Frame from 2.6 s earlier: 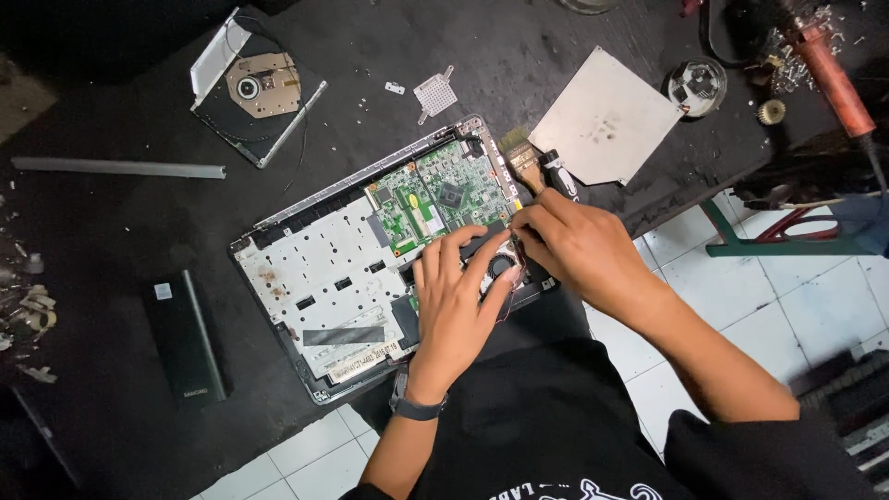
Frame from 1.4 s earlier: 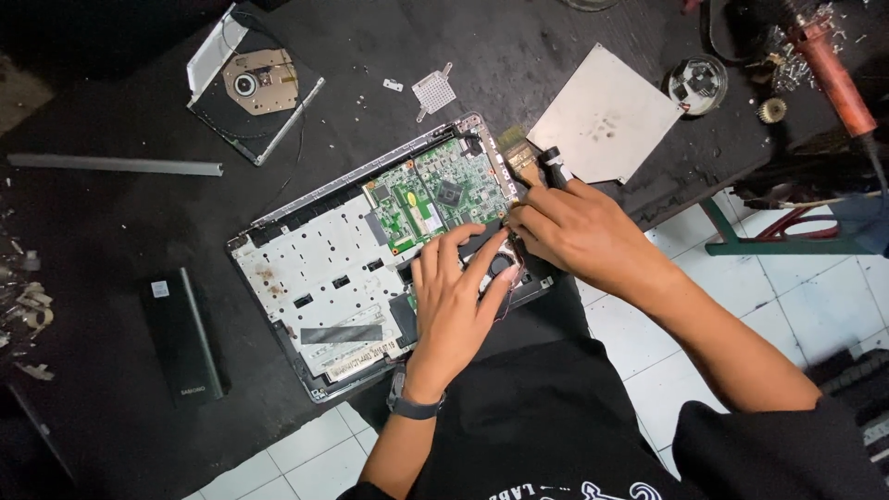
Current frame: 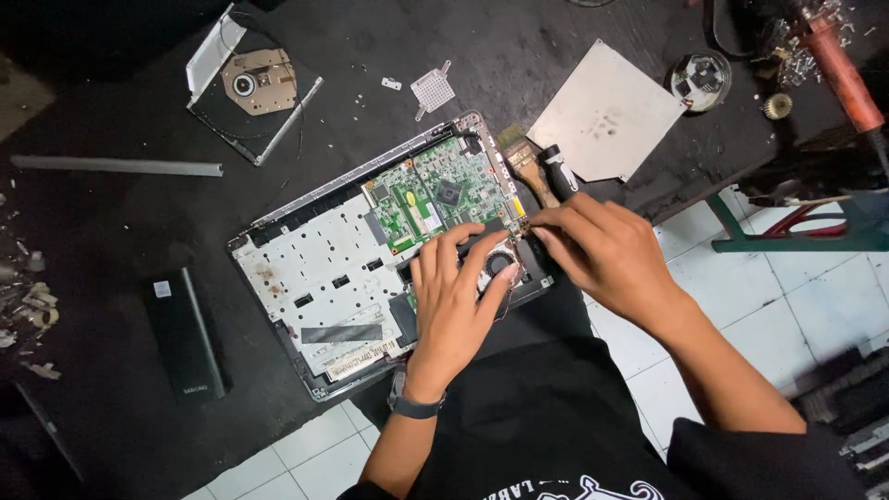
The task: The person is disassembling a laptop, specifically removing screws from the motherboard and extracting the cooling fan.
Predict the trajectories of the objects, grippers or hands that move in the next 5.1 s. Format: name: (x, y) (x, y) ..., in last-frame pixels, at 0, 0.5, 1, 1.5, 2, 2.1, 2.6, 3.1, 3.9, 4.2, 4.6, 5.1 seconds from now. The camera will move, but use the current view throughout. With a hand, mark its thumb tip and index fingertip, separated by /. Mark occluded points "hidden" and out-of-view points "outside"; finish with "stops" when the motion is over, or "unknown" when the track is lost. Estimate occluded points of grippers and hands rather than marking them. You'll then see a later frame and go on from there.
left hand: (512, 267)/(504, 237) (512, 269)/(509, 234) (512, 270)/(506, 237) (510, 269)/(502, 238) (501, 262)/(496, 241) (493, 261)/(493, 240) (491, 263)/(500, 241) (513, 271)/(509, 243) (512, 271)/(509, 244) (489, 260)/(498, 238) (454, 253)/(476, 236) (388, 298)/(403, 281)
right hand: (540, 228)/(535, 223) (548, 238)/(538, 234) (523, 234)/(516, 226) (528, 233)/(520, 225) (560, 246)/(551, 242) (569, 276)/(564, 272) (526, 313)/(522, 308) (523, 313)/(520, 308) (523, 312)/(521, 308) (522, 312)/(521, 309) (522, 313)/(521, 311) (524, 320)/(519, 317)

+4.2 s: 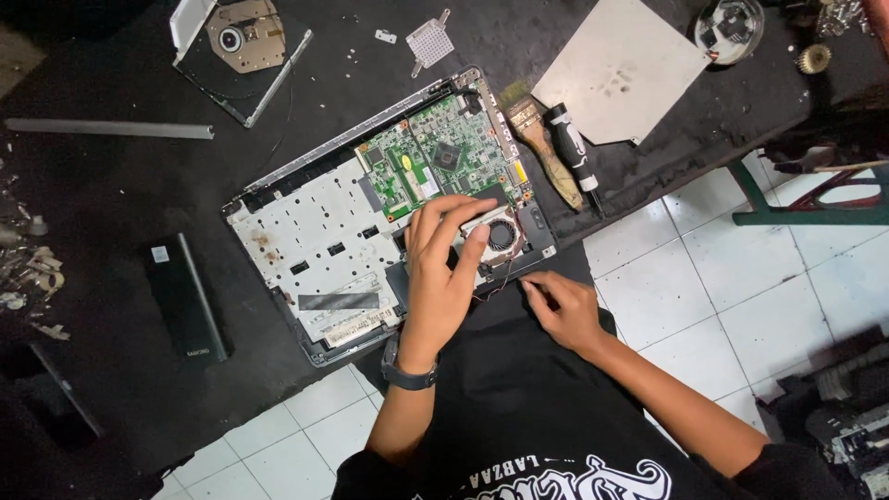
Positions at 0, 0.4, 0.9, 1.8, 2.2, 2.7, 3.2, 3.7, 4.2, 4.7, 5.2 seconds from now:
black and white screwdriver: (572, 149) (572, 149) (572, 149) (572, 149) (572, 149) (572, 149) (572, 149) (572, 149) (572, 149) (566, 140) (605, 150)
left hand: (484, 228)/(494, 204) (445, 219)/(470, 202) (370, 265)/(388, 248) (347, 15)/(340, 15) (344, 19)/(338, 22) (345, 6)/(341, 8) (353, 14)/(335, 25) (313, 54)/(300, 22) (324, 91)/(305, 87) (321, 99)/(301, 101) (300, 138)/(310, 149)
right hand: (524, 283)/(523, 280) (524, 285)/(523, 282) (525, 291)/(521, 288) (529, 287)/(526, 285) (528, 286)/(525, 284) (528, 289)/(525, 286) (527, 287)/(523, 284) (619, 246)/(620, 239) (618, 152)/(615, 144) (556, 159)/(567, 121) (609, 153)/(629, 70)

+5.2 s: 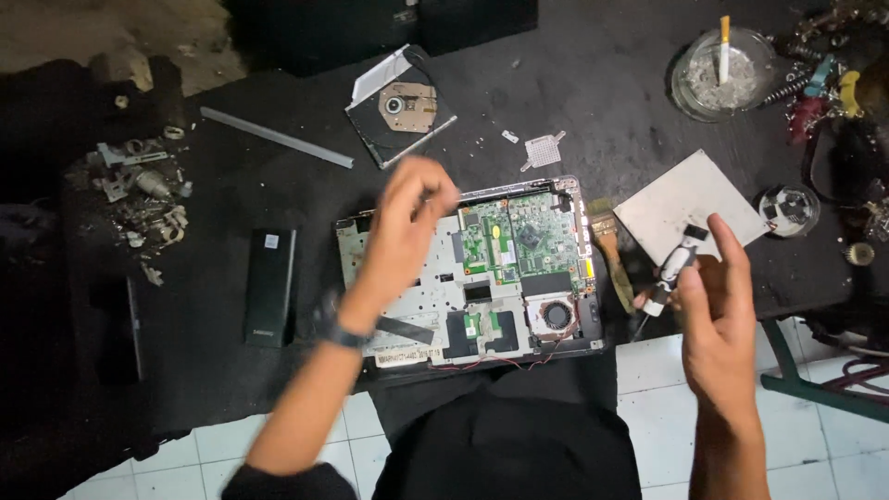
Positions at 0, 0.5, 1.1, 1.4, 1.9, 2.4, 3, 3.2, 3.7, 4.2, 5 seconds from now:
black and white screwdriver: (674, 269) (620, 388) (582, 400) (580, 387) (663, 354) (635, 342) (613, 352) (613, 343) (615, 355) stops
left hand: (451, 190)/(453, 199) (458, 337)/(483, 341) (463, 339)/(487, 348) (470, 331)/(494, 332) (526, 337)/(538, 307) (542, 334)/(548, 302) (541, 334)/(548, 301) (542, 335)/(550, 301) (542, 334)/(547, 301) (534, 327)/(548, 302) (534, 330)/(548, 303)
right hand: (681, 272)/(711, 216) (559, 376)/(667, 428) (612, 432)/(534, 377) (517, 388)/(574, 379) (632, 345)/(705, 368) (606, 339)/(673, 337) (586, 340)/(609, 329) (589, 354)/(632, 342) (582, 352)/(636, 357) (599, 348)/(642, 353) (590, 350)/(630, 357)

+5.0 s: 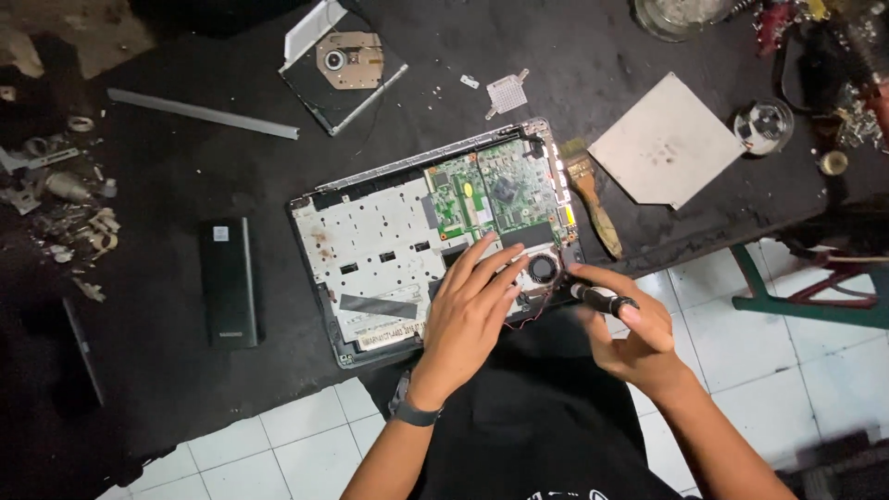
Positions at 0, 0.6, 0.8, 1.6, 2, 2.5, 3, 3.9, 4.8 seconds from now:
black and white screwdriver: (600, 299) (598, 304) (601, 302) (610, 301) (606, 308) (605, 301) (606, 302) (606, 302) (611, 391)
left hand: (518, 290)/(529, 260) (527, 303)/(529, 263) (528, 303)/(528, 263) (411, 175)/(415, 150) (403, 124)/(398, 117) (397, 102)/(387, 105) (392, 97)/(387, 98) (422, 219)/(428, 202) (479, 350)/(472, 343)
right hand: (577, 303)/(620, 303) (581, 293)/(603, 293) (586, 290)/(610, 301) (588, 289)/(633, 306) (590, 300)/(634, 322) (586, 300)/(637, 312) (588, 301)/(635, 312) (591, 308)/(634, 316) (535, 378)/(546, 356)

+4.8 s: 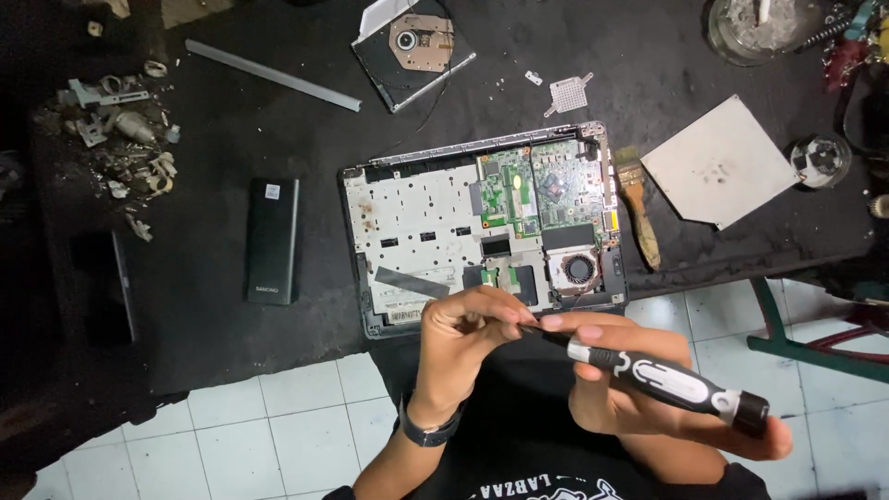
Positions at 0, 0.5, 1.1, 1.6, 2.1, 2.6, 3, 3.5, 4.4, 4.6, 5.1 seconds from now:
black and white screwdriver: (661, 381) (628, 372) (675, 296) (610, 302) (592, 308) (581, 310) (578, 312) (586, 314) (578, 317) (585, 312) (639, 278)
left hand: (523, 330)/(518, 322) (522, 317)/(521, 315) (556, 298)/(564, 263) (552, 288)/(569, 254) (549, 289)/(567, 255) (549, 293)/(567, 254) (543, 292)/(567, 251) (548, 294)/(567, 252) (544, 292)/(568, 253) (543, 295)/(567, 257) (552, 293)/(568, 253)
right hand: (583, 359)/(597, 341) (568, 351)/(576, 327) (624, 293)/(729, 306) (583, 302)/(645, 288) (565, 301)/(594, 313) (552, 312)/(590, 319) (563, 318)/(593, 317) (555, 319)/(595, 319) (573, 318)/(566, 308) (577, 312)/(574, 314) (607, 286)/(700, 233)

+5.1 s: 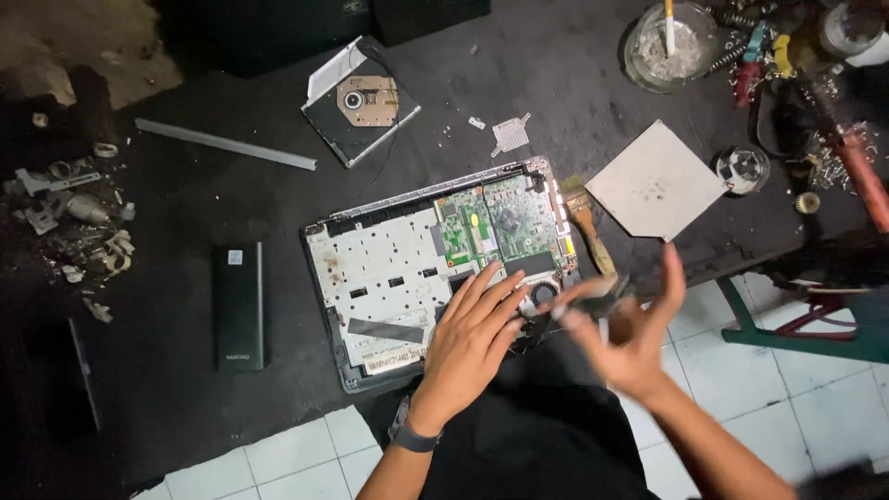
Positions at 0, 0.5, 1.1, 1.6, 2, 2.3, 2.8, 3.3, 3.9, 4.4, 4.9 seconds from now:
black and white screwdriver: (594, 300) (527, 114) (545, 126) (528, 206) (523, 208) (524, 209) (524, 209) (525, 208) (534, 202) (545, 87) (507, 64)
small perforated metal heatsink plate: (510, 135) (510, 135) (526, 144) hidden hidden hidden (503, 199) (503, 199) (507, 216) stops
left hand: (520, 322)/(530, 282) (520, 327)/(530, 287) (522, 325)/(532, 288) (524, 325)/(530, 281) (533, 281)/(506, 228) (532, 281)/(505, 227) (533, 281)/(503, 229) (532, 282)/(502, 229) (531, 283)/(502, 228) (525, 285)/(497, 227) (521, 286)/(495, 228)
right hand: (568, 310)/(640, 253) (521, 135)/(507, 89) (535, 149)/(526, 125) (511, 223)/(512, 201) (520, 225)/(511, 202) (523, 222)/(513, 199) (525, 221)/(513, 197) (525, 220)/(512, 197) (524, 214)/(511, 191) (528, 90)/(529, 50) (487, 94)/(541, 10)

